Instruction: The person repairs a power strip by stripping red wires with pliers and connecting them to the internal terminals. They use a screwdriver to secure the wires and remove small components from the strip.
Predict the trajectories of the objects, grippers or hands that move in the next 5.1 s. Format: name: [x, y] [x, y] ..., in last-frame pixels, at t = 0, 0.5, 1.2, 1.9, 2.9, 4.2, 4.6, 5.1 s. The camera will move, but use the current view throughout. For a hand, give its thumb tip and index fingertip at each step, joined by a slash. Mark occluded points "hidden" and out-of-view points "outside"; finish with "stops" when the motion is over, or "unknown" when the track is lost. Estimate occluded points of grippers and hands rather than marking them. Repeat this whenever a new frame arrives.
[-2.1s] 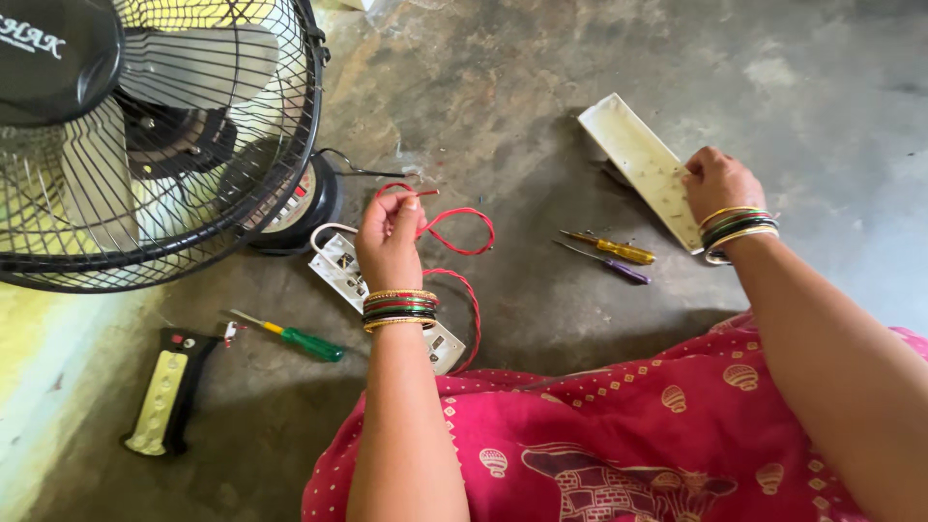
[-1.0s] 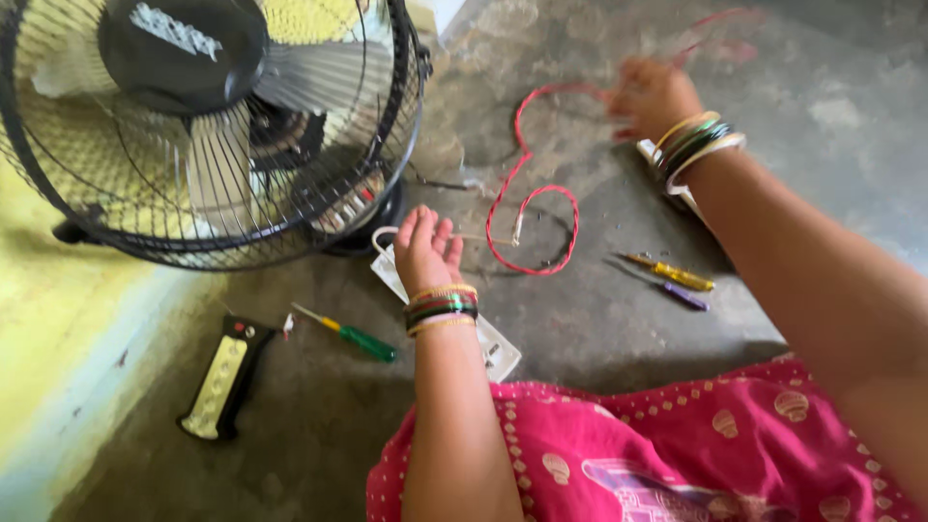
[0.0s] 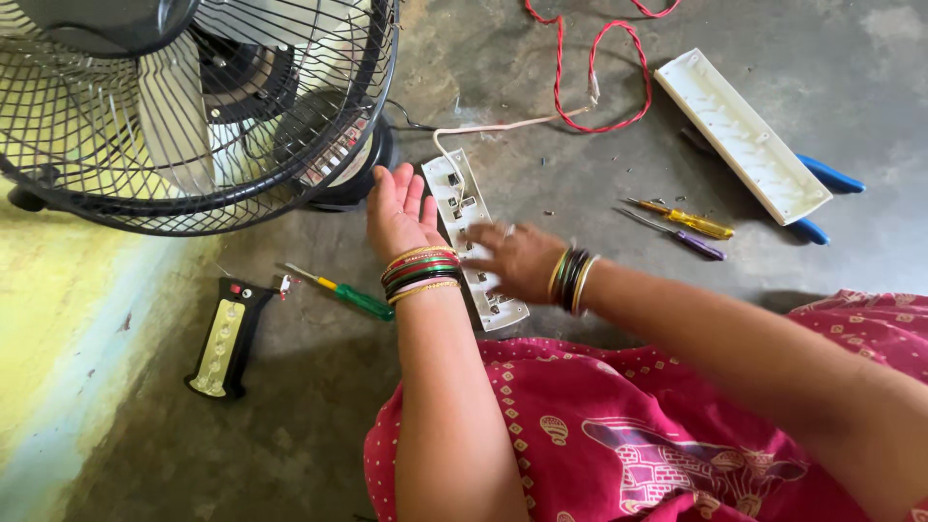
white power strip body with sockets: [473, 239] [525, 233] [561, 206] [514, 220] [518, 175] [563, 175] [561, 169] [556, 170]
small metal socket contact: hidden hidden hidden [539, 185] [582, 208] [616, 235] [609, 251] [609, 251]
small metal socket contact: hidden hidden hidden hidden [505, 230] [514, 223] [524, 225] [531, 228]
small metal socket contact: hidden hidden hidden hidden hidden [458, 143] [473, 141] [480, 142]
left hand: [376, 172]/[388, 169] [491, 213]/[489, 208] [504, 203]/[499, 238] [495, 212]/[443, 211] [464, 181]/[484, 175] [436, 172]/[467, 150] [430, 164]/[471, 136] [434, 165]/[485, 141]
right hand: [494, 294]/[460, 263] [638, 245]/[626, 239] [574, 268]/[587, 239] [585, 269]/[576, 259] [587, 225]/[579, 214] [611, 244]/[595, 226] [671, 225]/[672, 216] [675, 236]/[666, 223]

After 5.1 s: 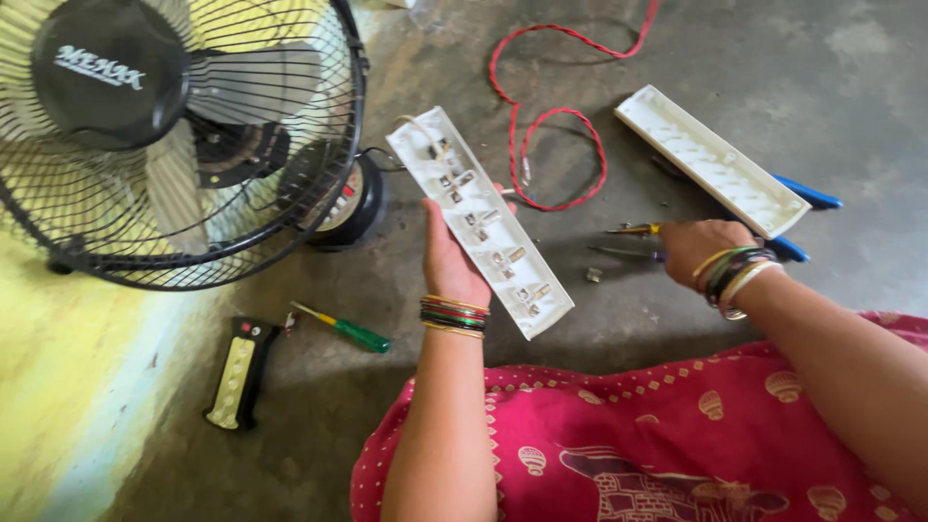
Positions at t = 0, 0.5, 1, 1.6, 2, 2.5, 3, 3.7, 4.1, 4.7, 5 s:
white power strip body with sockets: [480, 222] [506, 218] [508, 220] [520, 221] [523, 226] [517, 223] stops
purple screwdriver: [655, 257] [624, 188] [608, 207] [601, 217] [614, 207] [627, 205] [628, 204] [627, 197] [626, 198] [621, 203] [619, 207]
small metal socket contact: [489, 216] [523, 224] [526, 228] [534, 230] [537, 231] [532, 228] stops
small metal socket contact: [516, 254] [538, 264] [539, 268] [540, 268] [547, 273] [544, 271] [542, 269] stops
small metal socket contact: [464, 177] [509, 180] [514, 183] [527, 187] [528, 187] [521, 182] [518, 182] [513, 179] [514, 180] stops
left hand: [421, 201]/[471, 175] [463, 195]/[514, 178] [470, 195]/[518, 182] [493, 199]/[524, 193] [482, 195]/[532, 190] [474, 191]/[526, 184] [471, 192]/[523, 184] [466, 190]/[517, 182] [467, 190]/[518, 182] [476, 194]/[517, 188] [480, 192]/[520, 189]
right hand: [672, 252]/[665, 239] [658, 204]/[651, 183] [640, 221]/[632, 203] [618, 241]/[596, 220] [636, 215]/[622, 212] [656, 201]/[633, 203] [650, 201]/[632, 203] [648, 216]/[631, 204] [647, 216]/[630, 204] [646, 221]/[623, 213] [641, 226]/[618, 215]

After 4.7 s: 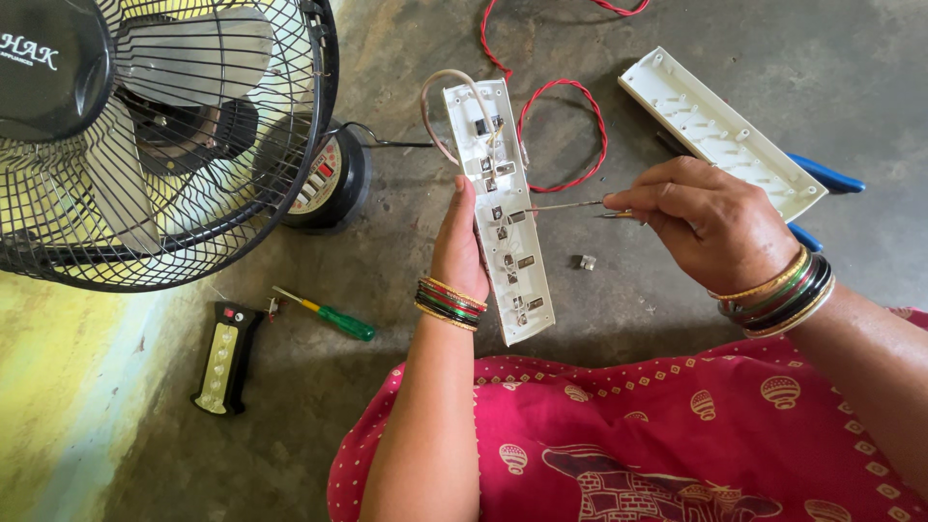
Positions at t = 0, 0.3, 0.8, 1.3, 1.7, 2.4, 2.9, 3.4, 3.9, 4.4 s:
white power strip body with sockets: [500, 212] [500, 211] [527, 223] [496, 215] [497, 217] [499, 219] [501, 218] [494, 224] [483, 217] [477, 214]
purple screwdriver: [608, 202] [606, 206] [585, 217] [616, 192] [608, 201] [594, 208] [600, 207] [629, 197] [625, 197] [598, 228]
small metal socket contact: [516, 216] [517, 216] [540, 227] [511, 215] [511, 217] [509, 219] [513, 220] [545, 224] [575, 261] [575, 261]
small metal socket contact: [525, 261] [525, 260] [546, 274] [520, 263] [520, 264] [521, 270] [524, 269] [514, 268] [509, 256] [508, 256]
small metal socket contact: [505, 168] [506, 168] [533, 178] [500, 167] [501, 167] [499, 167] [503, 167] [496, 173] [478, 164] [474, 163]
left hand: [458, 180]/[505, 171] [461, 179]/[508, 172] [486, 183]/[535, 180] [452, 180]/[505, 170] [449, 177]/[509, 174] [438, 179]/[514, 170] [442, 178]/[516, 169] [451, 179]/[503, 176] [424, 178]/[491, 166] [423, 178]/[481, 164]
right hand: [643, 211]/[616, 203] [637, 217]/[611, 206] [615, 225]/[588, 212] [646, 202]/[621, 188] [641, 206]/[617, 194] [630, 205]/[602, 201] [636, 202]/[610, 200] [661, 178]/[643, 180] [654, 191]/[635, 186] [634, 232]/[609, 225]

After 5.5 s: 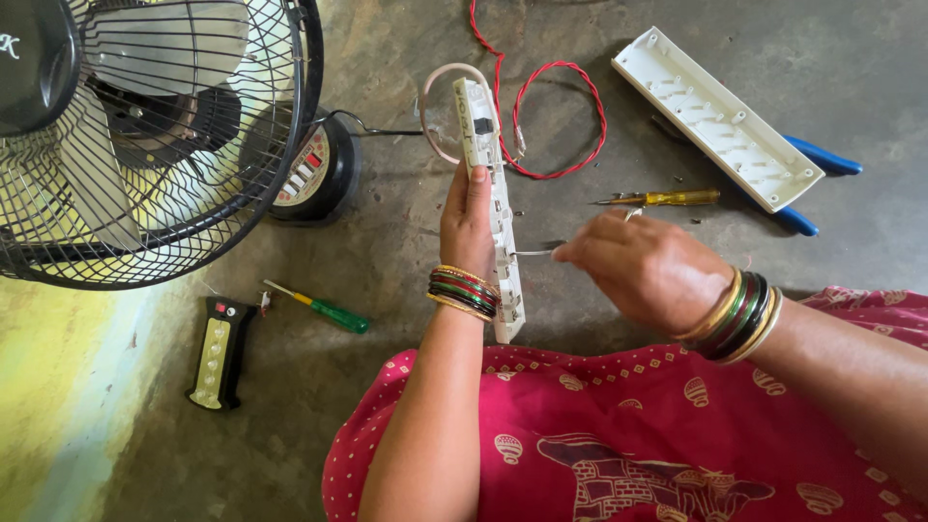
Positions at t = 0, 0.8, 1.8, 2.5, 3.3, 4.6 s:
white power strip body with sockets: [490, 210] [481, 206] [491, 211] [462, 198] [434, 191] [441, 201]
purple screwdriver: [560, 251] [566, 247] [589, 218] [605, 202] [583, 228] [620, 202]
small metal socket contact: hidden [505, 251] [513, 259] [495, 240] [550, 276] [550, 276]
small metal socket contact: hidden hidden [490, 156] [454, 147] [421, 140] hidden
left hand: [475, 165]/[478, 140] [444, 163]/[478, 157] [433, 164]/[509, 162] [405, 164]/[463, 151] [375, 165]/[432, 141] [399, 161]/[423, 144]
right hand: [585, 267]/[562, 253] [616, 266]/[572, 243] [615, 201]/[590, 212] [634, 183]/[611, 195] [620, 230]/[594, 220] [636, 188]/[619, 193]

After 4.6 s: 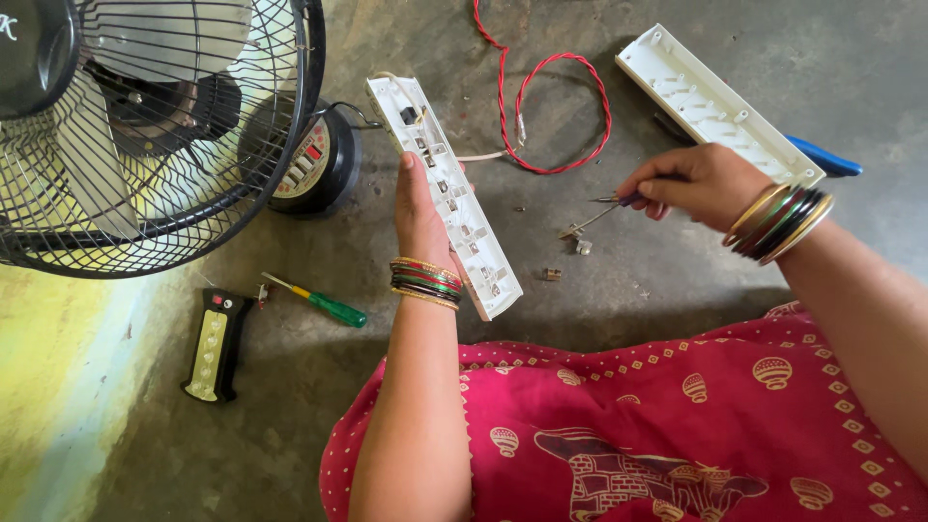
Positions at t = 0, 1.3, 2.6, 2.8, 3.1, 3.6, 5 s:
white power strip body with sockets: [445, 197] [510, 215] [436, 203] [443, 201] [446, 201] [473, 201] [419, 226]
purple screwdriver: [624, 200] [632, 130] [617, 197] [598, 259] [638, 200] [622, 153] [733, 142]
small metal socket contact: hidden [525, 174] [546, 203] stops
left hand: [404, 156]/[428, 140] [475, 168]/[533, 176] [384, 160]/[436, 159] [397, 160]/[433, 152] [398, 158]/[438, 148] [429, 159]/[485, 151] [357, 184]/[409, 175]
right hand: [640, 186]/[622, 191] [670, 148]/[649, 129] [631, 203]/[612, 195] [607, 255]/[591, 250] [641, 213]/[624, 210] [660, 155]/[636, 144] [762, 158]/[737, 150]

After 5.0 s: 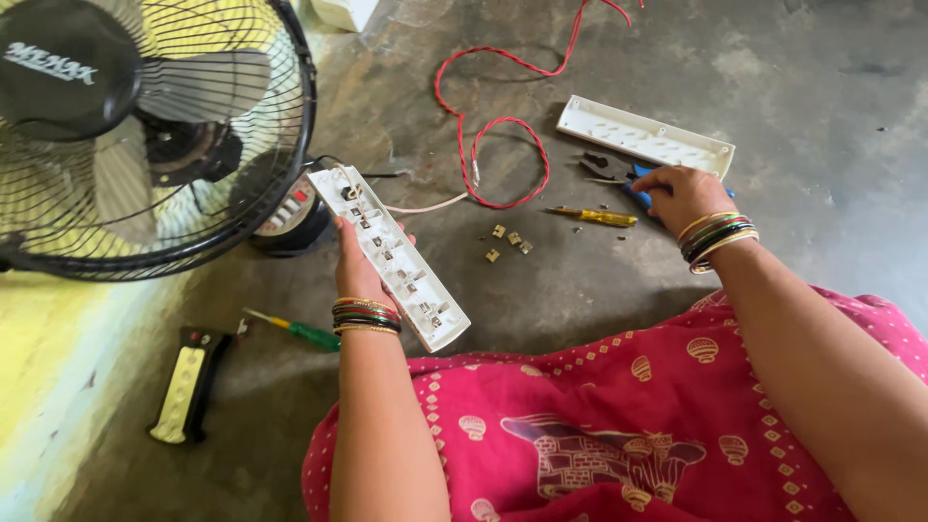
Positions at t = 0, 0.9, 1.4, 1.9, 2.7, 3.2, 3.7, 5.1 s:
white power strip body with sockets: [390, 258] [430, 293] [442, 283] [430, 230] [461, 218] [467, 219] [465, 224] [483, 248]
purple screwdriver: [634, 183] [622, 255] [583, 242] [535, 178] [497, 205] [522, 187] [544, 168] [541, 175]
left hand: [336, 219]/[380, 215] [365, 274]/[417, 234] [380, 266]/[429, 225] [382, 216]/[420, 188] [443, 202]/[435, 176] [452, 207]/[442, 184] [441, 211]/[443, 188] [471, 215]/[480, 212]
right hand: [655, 193]/[638, 189] [640, 261]/[620, 246] [609, 258]/[591, 245] [569, 175]/[549, 170] [495, 246]/[497, 229] [522, 216]/[524, 216] [555, 188]/[551, 189] [542, 204]/[543, 208]

